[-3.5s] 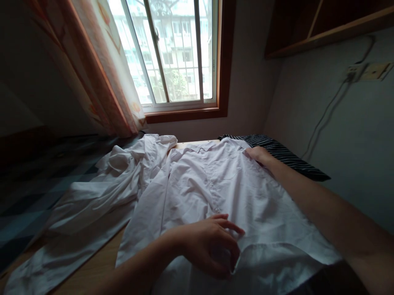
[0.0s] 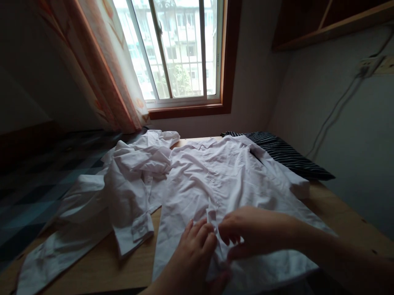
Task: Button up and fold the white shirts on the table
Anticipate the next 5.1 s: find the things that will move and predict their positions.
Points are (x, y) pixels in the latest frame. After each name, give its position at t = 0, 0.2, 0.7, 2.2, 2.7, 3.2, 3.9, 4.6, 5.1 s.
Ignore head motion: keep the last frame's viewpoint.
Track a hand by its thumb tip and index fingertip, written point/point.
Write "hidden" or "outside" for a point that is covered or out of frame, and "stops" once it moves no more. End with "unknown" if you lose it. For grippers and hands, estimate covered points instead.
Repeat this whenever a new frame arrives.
white button-up shirt: (217, 195) (217, 195) (218, 198) (219, 198) (221, 207) (220, 213) (220, 216) (220, 217) (221, 220)
left hand: (222, 270)/(223, 241) (221, 266)/(222, 247) (228, 257)/(225, 248) unknown
right hand: (227, 254)/(226, 244) (232, 282)/(229, 262) (248, 243)/(252, 244) (230, 173)/(228, 166) (237, 187)/(237, 176) (235, 188)/(239, 187) (219, 190)/(219, 178) (217, 175)/(216, 167) (218, 171)/(216, 164)

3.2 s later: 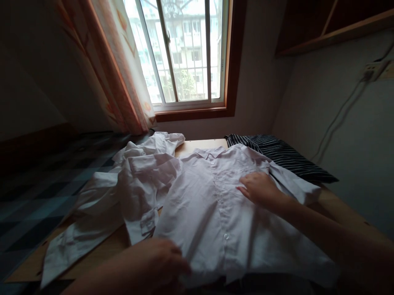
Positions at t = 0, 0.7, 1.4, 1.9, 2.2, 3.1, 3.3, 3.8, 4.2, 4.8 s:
white button-up shirt: (223, 211) (223, 214) (223, 216) stops
right hand: (238, 188)/(242, 187) (222, 190)/(223, 179) (220, 176)/(220, 168) (222, 171)/(219, 165) (214, 169)/(217, 162) (215, 169)/(219, 162) (214, 168)/(218, 162) (214, 168)/(218, 162) (215, 167)/(218, 160) (221, 180)/(226, 169)

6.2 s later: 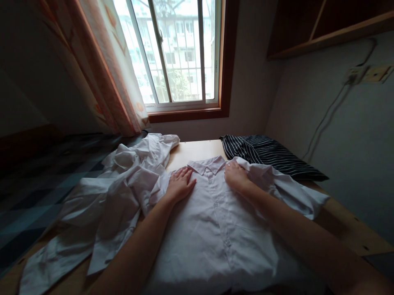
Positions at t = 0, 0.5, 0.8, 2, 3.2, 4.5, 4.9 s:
left hand: (195, 180)/(192, 171) (194, 180)/(191, 171) (201, 177)/(204, 166) (221, 175)/(219, 168) (221, 176)/(218, 168) (220, 175)/(216, 166) (220, 162)/(216, 161)
right hand: (225, 171)/(226, 167) (219, 181)/(222, 171) (220, 180)/(223, 171) (269, 170)/(264, 160) (289, 152)/(286, 152) (256, 156)/(258, 159) (254, 159)/(256, 162)

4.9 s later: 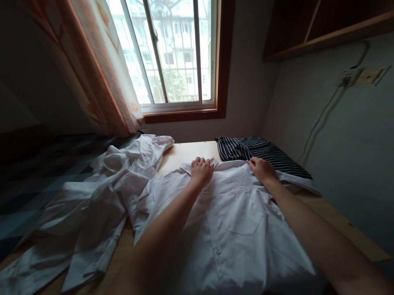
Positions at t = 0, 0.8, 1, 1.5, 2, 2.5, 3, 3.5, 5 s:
left hand: (213, 165)/(209, 164) (214, 158)/(212, 161) (211, 156)/(211, 161) (209, 155)/(208, 156) (209, 156)/(206, 157) (207, 157)/(205, 156) (210, 156)/(207, 158) (209, 157)/(206, 159) (181, 168)/(176, 171)

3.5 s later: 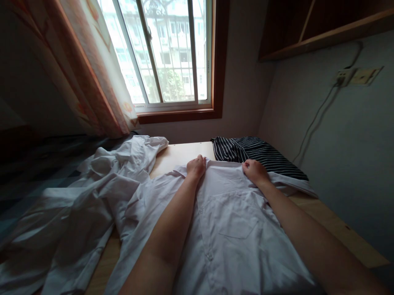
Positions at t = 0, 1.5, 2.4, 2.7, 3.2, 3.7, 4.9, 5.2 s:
white button-up shirt: (204, 225) (210, 230) (210, 228) (210, 228) (210, 228) (209, 228) (207, 216) (204, 215)
left hand: (205, 158)/(202, 161) (175, 170)/(170, 174) (171, 169)/(170, 173) (169, 172)/(169, 169) (191, 178)/(192, 169) (194, 182)/(192, 167) (206, 168)/(201, 160) (203, 166)/(199, 159)
right hand: (244, 164)/(244, 169) (244, 166)/(244, 167) (244, 166)/(244, 168) (243, 166)/(244, 168) (243, 165)/(244, 168) (245, 165)/(244, 168) (235, 143)/(237, 146) (241, 156)/(240, 154)

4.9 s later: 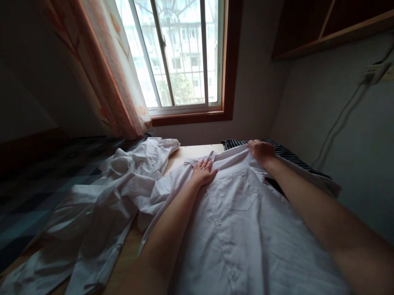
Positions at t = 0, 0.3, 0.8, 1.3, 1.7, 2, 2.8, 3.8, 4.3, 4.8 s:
white button-up shirt: (219, 219) (215, 218) (217, 221) (218, 222) (218, 223) (216, 223) (217, 226) (213, 226) stops
left hand: (217, 170)/(212, 162) (215, 168)/(210, 160) (216, 194)/(211, 181) (215, 196)/(211, 184) (214, 196)/(211, 184) (204, 183)/(206, 179) (205, 188)/(205, 188) (198, 206)/(188, 213) (193, 200)/(183, 202) (194, 199)/(186, 202)
right hand: (249, 145)/(250, 148) (254, 159)/(253, 156) (284, 169)/(284, 163) (314, 170)/(312, 173) (264, 152)/(262, 158) (217, 184)/(214, 183) (276, 231)/(276, 231) (246, 198)/(233, 176) (259, 184)/(253, 164) (266, 185)/(260, 167)

